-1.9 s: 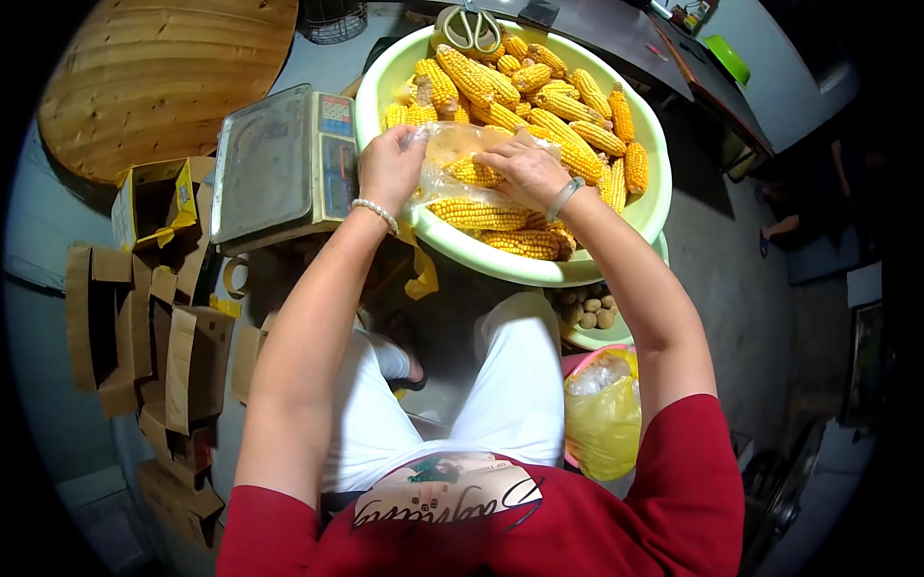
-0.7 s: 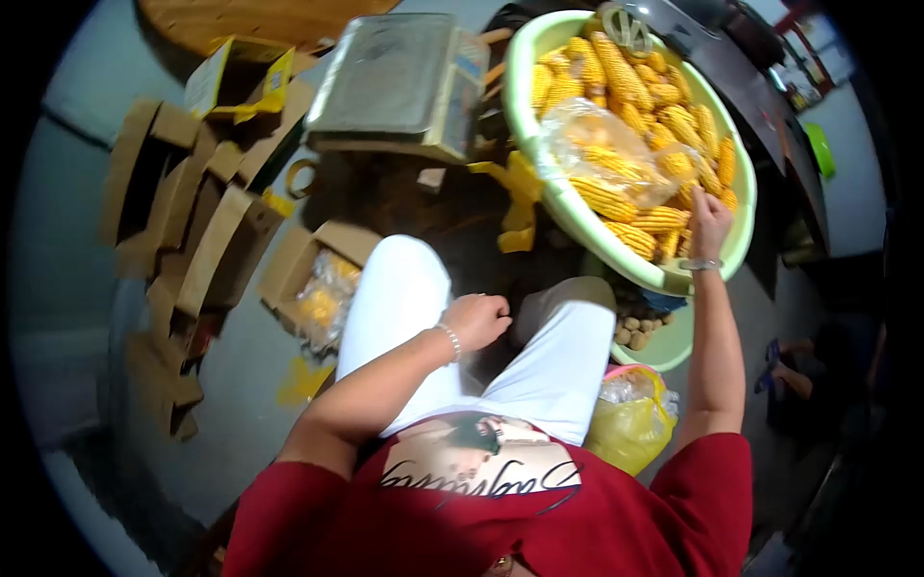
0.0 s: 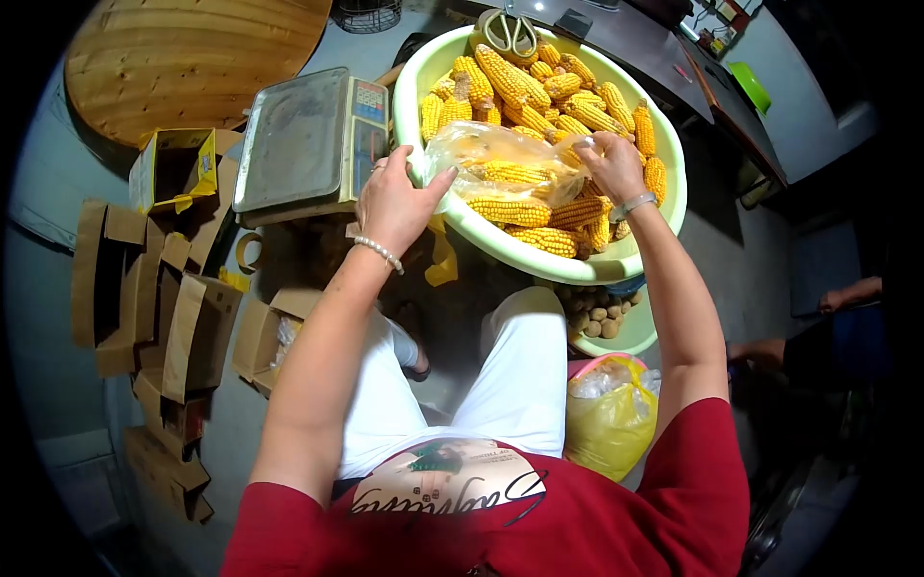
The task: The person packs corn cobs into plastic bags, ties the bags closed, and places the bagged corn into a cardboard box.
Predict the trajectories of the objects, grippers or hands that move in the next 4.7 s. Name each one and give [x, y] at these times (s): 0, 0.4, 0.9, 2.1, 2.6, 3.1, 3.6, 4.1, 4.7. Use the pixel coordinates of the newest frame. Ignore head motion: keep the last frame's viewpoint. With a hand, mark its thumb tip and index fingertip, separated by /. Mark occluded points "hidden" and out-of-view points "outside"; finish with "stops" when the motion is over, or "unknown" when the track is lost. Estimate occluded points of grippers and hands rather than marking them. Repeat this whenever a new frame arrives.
clear plastic bag with a corn cob: [505, 166] [514, 164] [534, 156] [511, 183] [515, 188] [464, 185] [297, 129] [290, 119] [292, 144]
left hand: [442, 175]/[411, 158] [437, 159]/[433, 158] [494, 95]/[489, 96] [584, 73]/[579, 45] [569, 137]/[574, 89] [490, 58]/[491, 101] [266, 34]/[279, 50] [265, 117]/[240, 97] [261, 199]/[246, 194]
right hand: [577, 145]/[591, 147] [609, 134]/[602, 140] [622, 134]/[612, 116] [572, 89]/[554, 89] [569, 101]/[552, 95] [527, 80]/[514, 58] [546, 225]/[544, 220] stops

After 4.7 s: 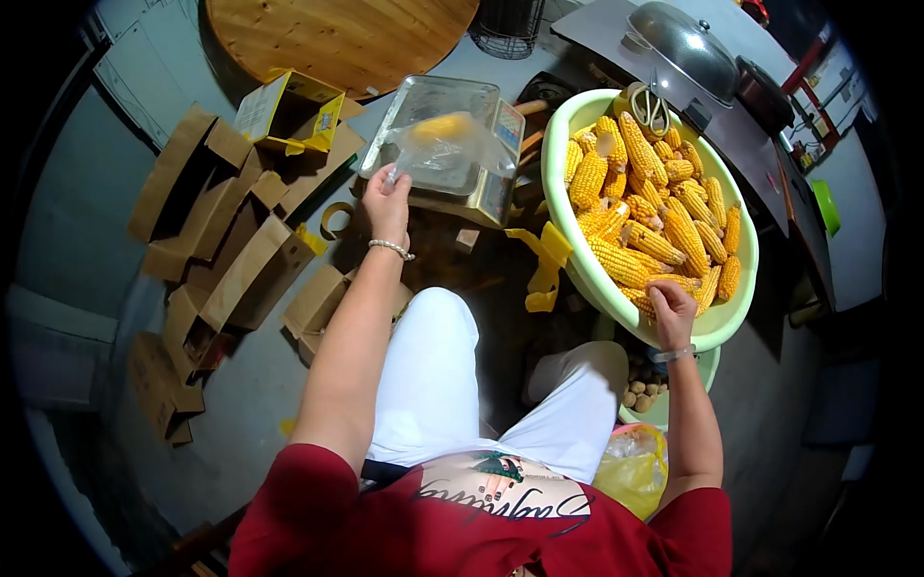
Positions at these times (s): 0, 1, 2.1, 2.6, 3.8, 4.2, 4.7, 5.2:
left hand: [409, 175]/[392, 164] [488, 331]/[488, 324] [485, 334]/[487, 328] [454, 300]/[454, 294] [466, 195]/[468, 187] [475, 194]/[517, 159] [505, 187]/[504, 179] [468, 77]/[466, 71]

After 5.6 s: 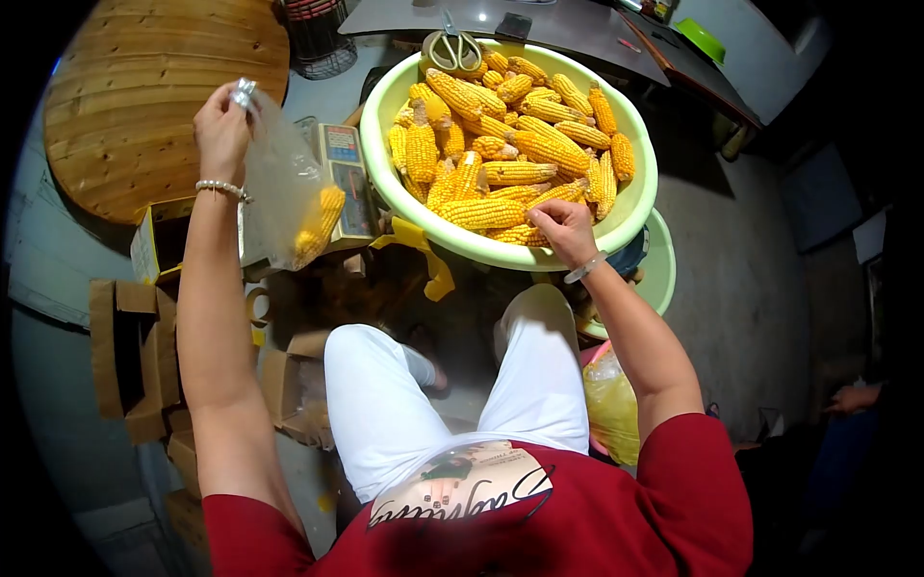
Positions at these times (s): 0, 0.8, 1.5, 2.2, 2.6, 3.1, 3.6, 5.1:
clear plastic bag with a corn cob: [296, 202] [495, 189] [492, 216] [501, 216] [508, 213] [516, 210] [507, 212] [500, 204]
left hand: [245, 87]/[254, 84] [515, 98]/[520, 106] [514, 162]/[528, 156] [555, 161]/[581, 95] [529, 170]/[532, 133] [501, 193]/[516, 178] [477, 155]/[504, 159] [496, 143]/[504, 132]
right hand: [531, 214]/[529, 217] [521, 189]/[541, 122] [512, 183]/[493, 172] [527, 164]/[519, 188] [538, 155]/[517, 187] [546, 153]/[520, 167] [531, 181]/[522, 175] [529, 170]/[525, 153]

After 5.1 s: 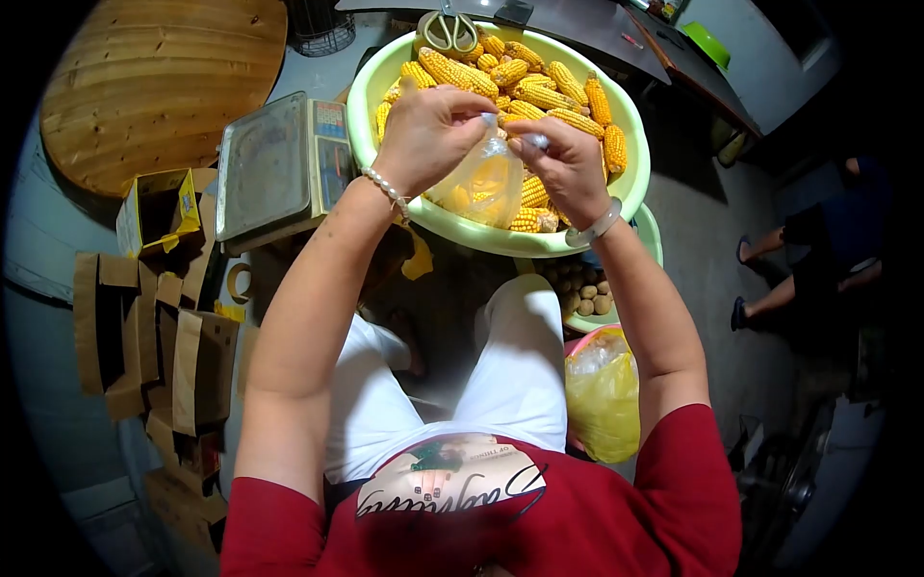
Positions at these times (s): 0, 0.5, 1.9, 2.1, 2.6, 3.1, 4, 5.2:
clear plastic bag with a corn cob: [482, 185] [497, 190] [462, 195] [441, 182] [271, 244] [255, 391] [286, 387] [285, 390]
left hand: [479, 119]/[489, 108] [499, 152]/[501, 122] [499, 179]/[500, 168] [494, 170]/[484, 164] [244, 154]/[249, 157] [221, 355]/[226, 357] [293, 401]/[291, 400] [282, 411]/[283, 410]
right hand: [512, 148]/[509, 132] [515, 146]/[505, 143] [535, 153]/[526, 139] [533, 152]/[524, 139] [515, 181]/[509, 175] [500, 202]/[496, 196] stops

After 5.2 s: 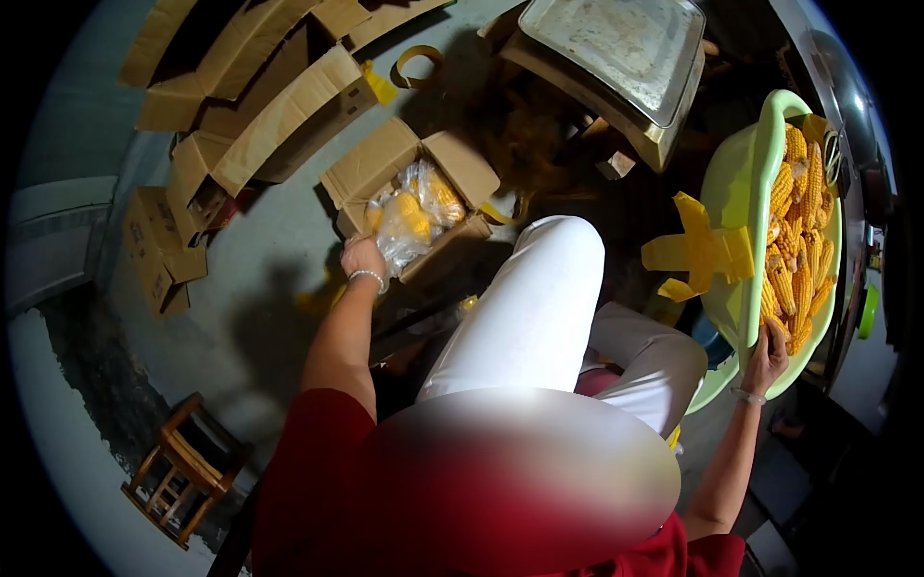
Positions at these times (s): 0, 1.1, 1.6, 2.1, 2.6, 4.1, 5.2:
clear plastic bag with a corn cob: [396, 225] [396, 222] [393, 220] [396, 211] [399, 206] [427, 219] hidden
left hand: [373, 245]/[372, 242] [412, 251]/[408, 247] [401, 253]/[400, 245] [423, 238]/[420, 237] [425, 251]/[419, 244] [465, 215]/[467, 209] [615, 262]/[612, 254]
right hand: [764, 329]/[767, 319] [763, 330]/[763, 321] [763, 332]/[763, 323] [763, 332]/[764, 323] [763, 332]/[763, 324] [769, 342]/[772, 334] [653, 422]/[656, 419]

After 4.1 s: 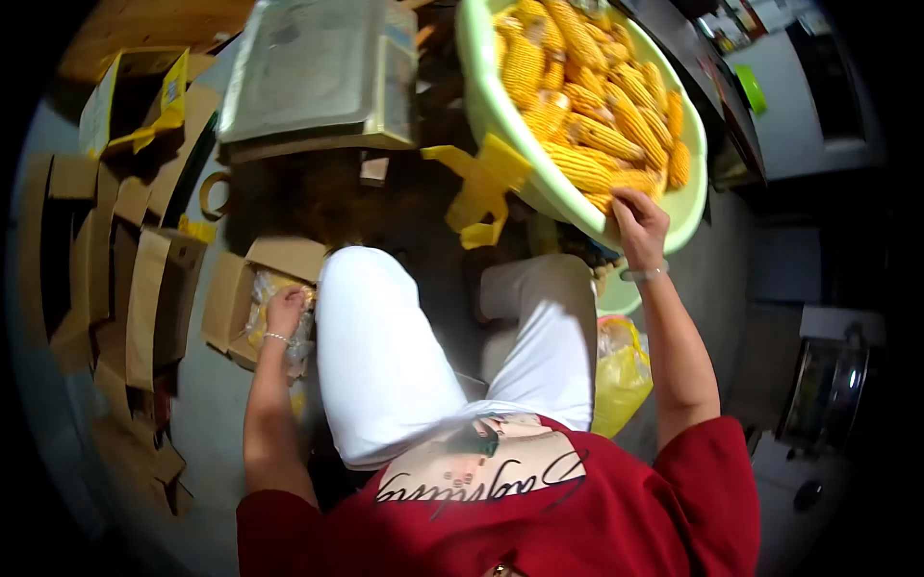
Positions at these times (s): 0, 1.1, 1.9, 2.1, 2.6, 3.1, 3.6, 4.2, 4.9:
empty clear plastic bag: hidden hidden [649, 333] [680, 322] [611, 378] [594, 347] [636, 313] [606, 314] [624, 284]
left hand: [300, 297]/[301, 291] [393, 261]/[389, 256] [397, 263]/[393, 257] [510, 298]/[510, 275] [570, 341]/[573, 335] [541, 306]/[542, 299] [577, 311]/[574, 309] [569, 329]/[561, 329] [576, 289]/[578, 294]
right hand: [617, 204]/[614, 194] [602, 336]/[603, 331] [672, 311]/[667, 319] [689, 315]/[680, 321] [670, 380]/[657, 374] [630, 405]/[669, 373] [679, 278]/[675, 269] [627, 330]/[652, 298] [687, 244]/[678, 231]

